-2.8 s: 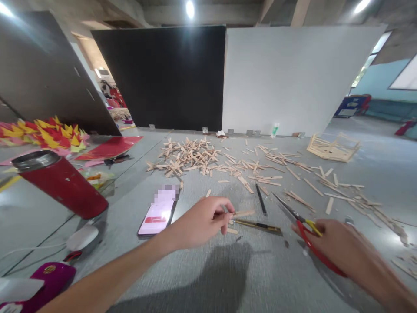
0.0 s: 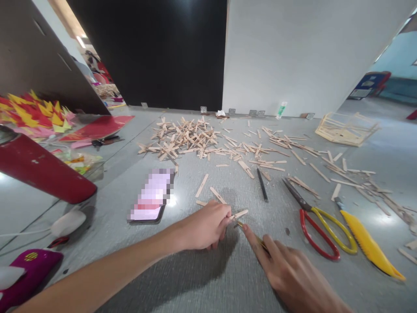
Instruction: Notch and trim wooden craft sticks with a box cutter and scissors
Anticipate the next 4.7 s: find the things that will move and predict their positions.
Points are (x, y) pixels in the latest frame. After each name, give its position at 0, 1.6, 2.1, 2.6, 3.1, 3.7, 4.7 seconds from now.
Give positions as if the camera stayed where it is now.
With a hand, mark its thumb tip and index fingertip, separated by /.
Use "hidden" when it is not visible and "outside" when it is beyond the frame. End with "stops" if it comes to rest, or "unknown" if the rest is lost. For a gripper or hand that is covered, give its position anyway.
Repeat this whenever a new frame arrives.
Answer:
slim gold box cutter: (253, 234) (283, 231) (267, 228) (340, 209) (316, 203) (289, 233) (297, 262)
wooden craft stick: (239, 215) (261, 203) (241, 189) (261, 194) (277, 238) (279, 202) (303, 246)
left hand: (233, 221)/(223, 229) (245, 218)/(246, 241) (232, 205)/(226, 229) (258, 208)/(254, 223) (281, 251)/(270, 271) (275, 224)/(256, 251) (331, 296)/(265, 287)
right hand: (278, 259)/(246, 229) (299, 231)/(273, 215) (296, 256)/(255, 219) (304, 213)/(299, 213) (284, 215)/(294, 251) (281, 227)/(271, 239) (288, 241)/(285, 261)

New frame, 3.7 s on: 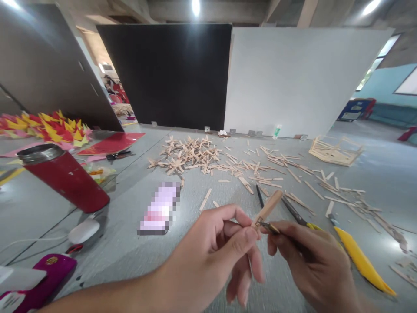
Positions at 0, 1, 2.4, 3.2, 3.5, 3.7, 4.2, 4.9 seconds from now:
slim gold box cutter: (275, 230) (280, 249) (276, 244) (272, 237) (273, 241) (276, 241) (275, 236) (269, 235)
wooden craft stick: (268, 208) (284, 238) (276, 228) (270, 221) (276, 226) (276, 225) (272, 220) (265, 218)
left hand: (265, 223)/(252, 246) (297, 265)/(259, 271) (280, 249)/(258, 264) (278, 238)/(258, 256) (284, 241)/(260, 260) (279, 237)/(256, 256) (277, 237)/(259, 256) (279, 238)/(253, 254)
right hand: (273, 232)/(265, 242) (278, 242)/(277, 260) (284, 236)/(274, 255) (276, 242)/(265, 247) (269, 246)/(274, 263) (281, 239)/(274, 251) (277, 233)/(267, 241) (267, 239)/(267, 258)

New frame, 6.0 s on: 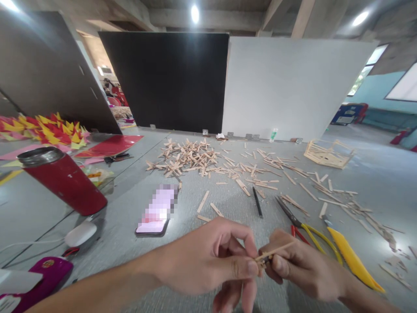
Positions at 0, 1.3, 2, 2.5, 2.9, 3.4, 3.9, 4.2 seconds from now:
slim gold box cutter: (268, 260) (264, 220) (260, 233) (287, 213) (282, 218) (282, 227) (273, 223) (270, 227)
wooden craft stick: (274, 252) (238, 212) (236, 217) (274, 211) (265, 224) (263, 229) (249, 219) (251, 223)
left hand: (279, 262)/(250, 269) (254, 222)/(249, 237) (251, 211)/(241, 234) (245, 208)/(238, 226) (238, 212)/(230, 226) (269, 237)/(257, 251) (254, 220)/(253, 233) (258, 220)/(251, 239)
right hand: (272, 267)/(286, 286) (242, 227)/(245, 236) (239, 232)/(247, 246) (266, 210)/(260, 224) (257, 215)/(263, 232) (248, 231)/(263, 245) (265, 222)/(252, 221) (264, 227)/(252, 227)

